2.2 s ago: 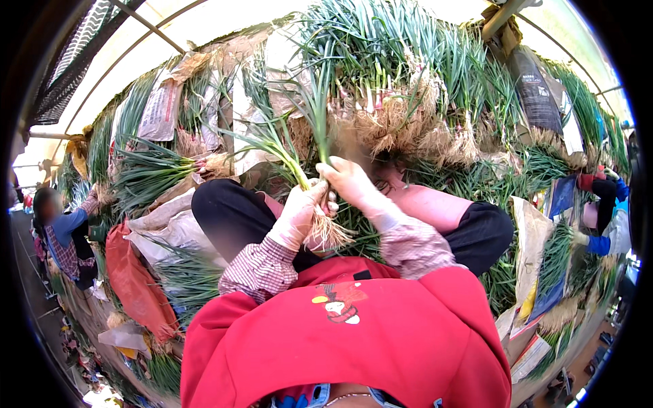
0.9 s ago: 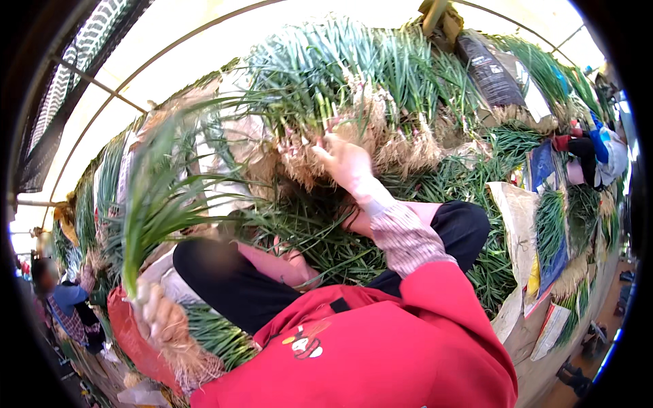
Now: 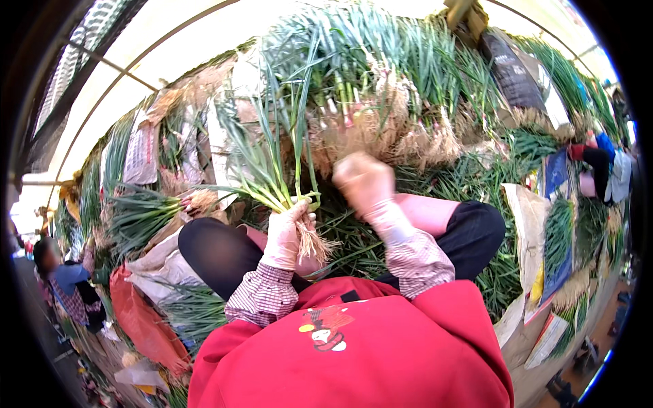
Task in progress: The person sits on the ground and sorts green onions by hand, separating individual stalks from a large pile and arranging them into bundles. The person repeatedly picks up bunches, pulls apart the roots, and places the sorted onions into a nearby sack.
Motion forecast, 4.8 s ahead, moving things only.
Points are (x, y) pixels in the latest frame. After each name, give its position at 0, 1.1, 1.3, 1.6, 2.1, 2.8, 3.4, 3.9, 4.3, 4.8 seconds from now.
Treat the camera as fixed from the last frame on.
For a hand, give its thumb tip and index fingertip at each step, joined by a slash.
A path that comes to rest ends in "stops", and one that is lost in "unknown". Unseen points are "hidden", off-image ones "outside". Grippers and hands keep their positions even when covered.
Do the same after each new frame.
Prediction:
bunch of green onions: (284, 194) (284, 160) (292, 171) (281, 179) (289, 192) (262, 216) (176, 177) (286, 167) (266, 199) (249, 210)
left hand: (303, 202)/(304, 199) (304, 168)/(313, 163) (313, 178)/(317, 172) (297, 179)/(304, 173) (315, 197)/(316, 196) (291, 250)/(291, 249) (186, 179)/(201, 170) (308, 179)/(319, 178) (282, 212)/(296, 206) (257, 225)/(273, 217)
right hand: (338, 170)/(342, 169) (322, 194)/(325, 189) (331, 173)/(327, 175) (328, 148)/(324, 149) (318, 166)/(328, 162) (295, 107)/(293, 97) (337, 156)/(344, 153) (334, 183)/(333, 182) (328, 198)/(323, 198) (330, 221)/(332, 217)

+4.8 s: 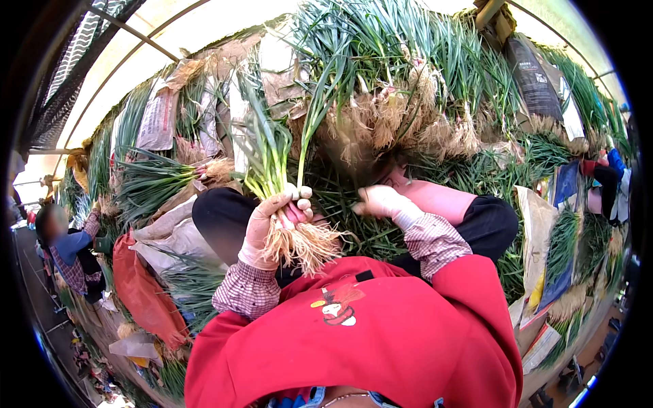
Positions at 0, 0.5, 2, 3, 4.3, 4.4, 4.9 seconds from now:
bunch of green onions: (276, 178) (245, 197) (279, 189) (269, 138) (282, 144) (277, 146) (253, 165)
left hand: (283, 194)/(300, 187) (245, 218)/(265, 188) (286, 207)/(298, 193) (282, 154)/(291, 150) (303, 161)/(322, 153) (291, 161)/(306, 152) (257, 180)/(275, 168)
right hand: (349, 200)/(351, 197) (330, 150)/(338, 147) (306, 183)/(310, 179) (354, 119)/(366, 120) (349, 183)/(349, 177) (371, 192)/(371, 190) (352, 154)/(355, 154)

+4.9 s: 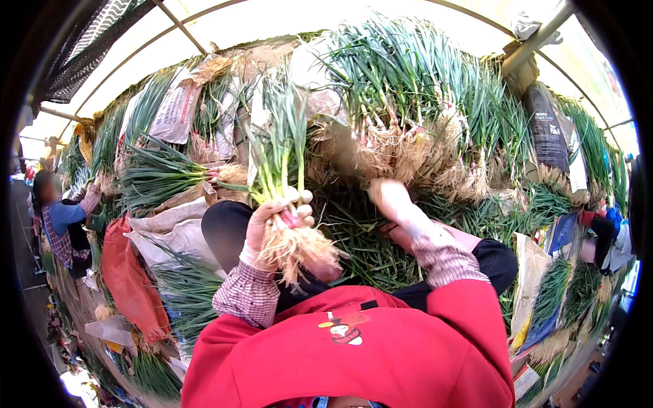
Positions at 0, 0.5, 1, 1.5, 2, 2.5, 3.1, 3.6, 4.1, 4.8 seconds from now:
bunch of green onions: (280, 186) (262, 201) (277, 212) (273, 201) (261, 166) (266, 134) (284, 149) (310, 175) (292, 181) (296, 192)
left hand: (282, 202)/(301, 192) (268, 232)/(281, 222) (294, 250)/(303, 241) (290, 240)/(301, 230) (252, 173)/(268, 159) (260, 135)/(276, 124) (289, 162)/(311, 149) (328, 197)/(339, 195) (294, 202)/(307, 194) (311, 219)/(321, 210)
right hand: (370, 186)/(372, 186) (349, 122)/(346, 119) (376, 111)/(372, 113) (325, 139)/(327, 114) (358, 165)/(350, 153) (348, 184)/(343, 174) (386, 102)/(377, 100) (338, 164)/(345, 142) (339, 149)/(325, 159) (410, 187)/(406, 195)

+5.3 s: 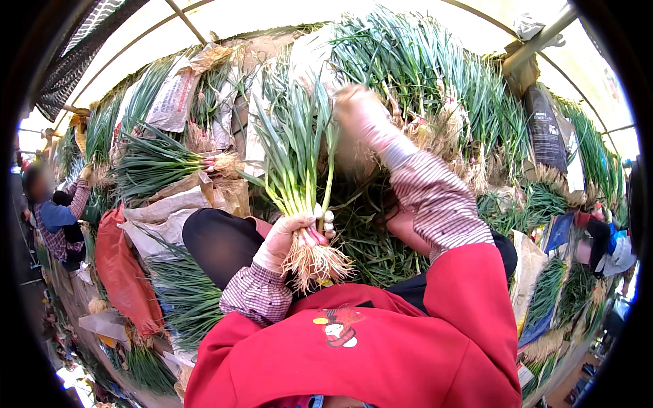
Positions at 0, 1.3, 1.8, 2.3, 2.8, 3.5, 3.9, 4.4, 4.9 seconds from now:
bunch of green onions: (299, 189) (239, 186) (241, 215) (238, 223) (204, 145) (295, 180) (289, 187) (253, 180) (310, 158)
left hand: (306, 218)/(319, 212) (249, 218)/(264, 210) (254, 274)/(259, 268) (252, 282)/(258, 277) (197, 165)/(218, 144) (312, 200)/(327, 196) (298, 208)/(310, 203) (240, 215)/(272, 174) (320, 174)/(336, 170)
right hand: (343, 108)/(344, 97) (364, 165)/(360, 156) (355, 88)/(345, 83) (354, 119)/(341, 113) (379, 141)/(387, 140) (370, 157)/(373, 162) (359, 150)/(353, 158) (353, 184)/(354, 185) (365, 142)/(371, 138)

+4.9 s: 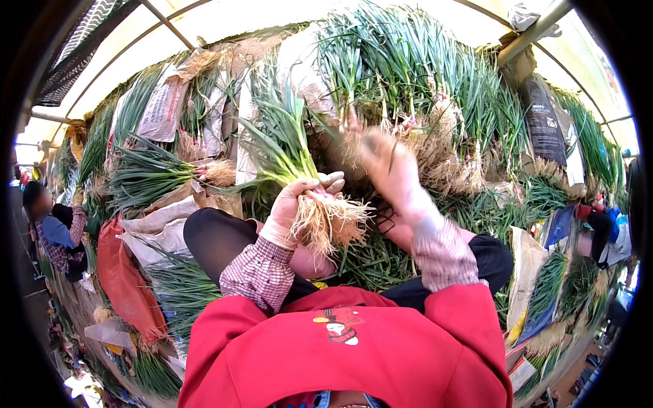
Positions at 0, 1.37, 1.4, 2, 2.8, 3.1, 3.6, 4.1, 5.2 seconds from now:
bunch of green onions: (299, 165) (290, 198) (291, 197) (261, 176) (284, 175) (285, 180) (256, 164) (274, 169) (307, 202)
left hand: (310, 182)/(326, 177) (294, 228)/(302, 228) (295, 230)/(303, 230) (262, 194)/(277, 188) (298, 192)/(308, 187) (302, 201)/(315, 195) (260, 184)/(285, 157) (277, 185)/(299, 166) (315, 219)/(336, 213)
right hand: (357, 146)/(364, 142) (321, 175)/(318, 176) (318, 175)/(314, 177) (367, 198)/(371, 198) (373, 219)/(376, 221) (316, 160)/(323, 162) (358, 110)/(367, 86) (443, 151)/(434, 154) (326, 184)/(326, 188)

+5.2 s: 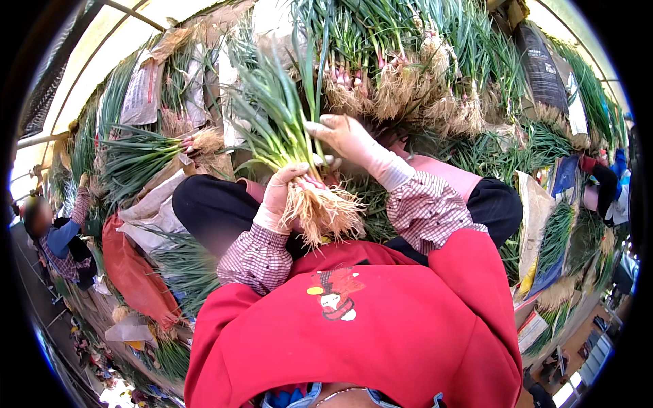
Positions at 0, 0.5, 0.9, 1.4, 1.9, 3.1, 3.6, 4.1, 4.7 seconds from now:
bunch of green onions: (292, 151) (279, 140) (187, 92) (253, 118) (265, 123) (238, 132) (283, 118) (264, 133) (265, 138)
left hand: (302, 167)/(325, 158) (266, 146)/(286, 137) (138, 113)/(155, 77) (258, 129)/(279, 115) (277, 141)/(295, 130) (235, 150)/(267, 118) (288, 138)/(312, 130) (267, 149)/(286, 136) (258, 164)/(279, 148)
right hand: (312, 130)/(313, 135) (351, 142)/(340, 139) (362, 177)/(356, 174) (343, 67)/(346, 63) (379, 115)/(377, 102) (322, 106)/(334, 102) (346, 143)/(350, 140) (303, 96)/(301, 102) (281, 124)/(282, 128)

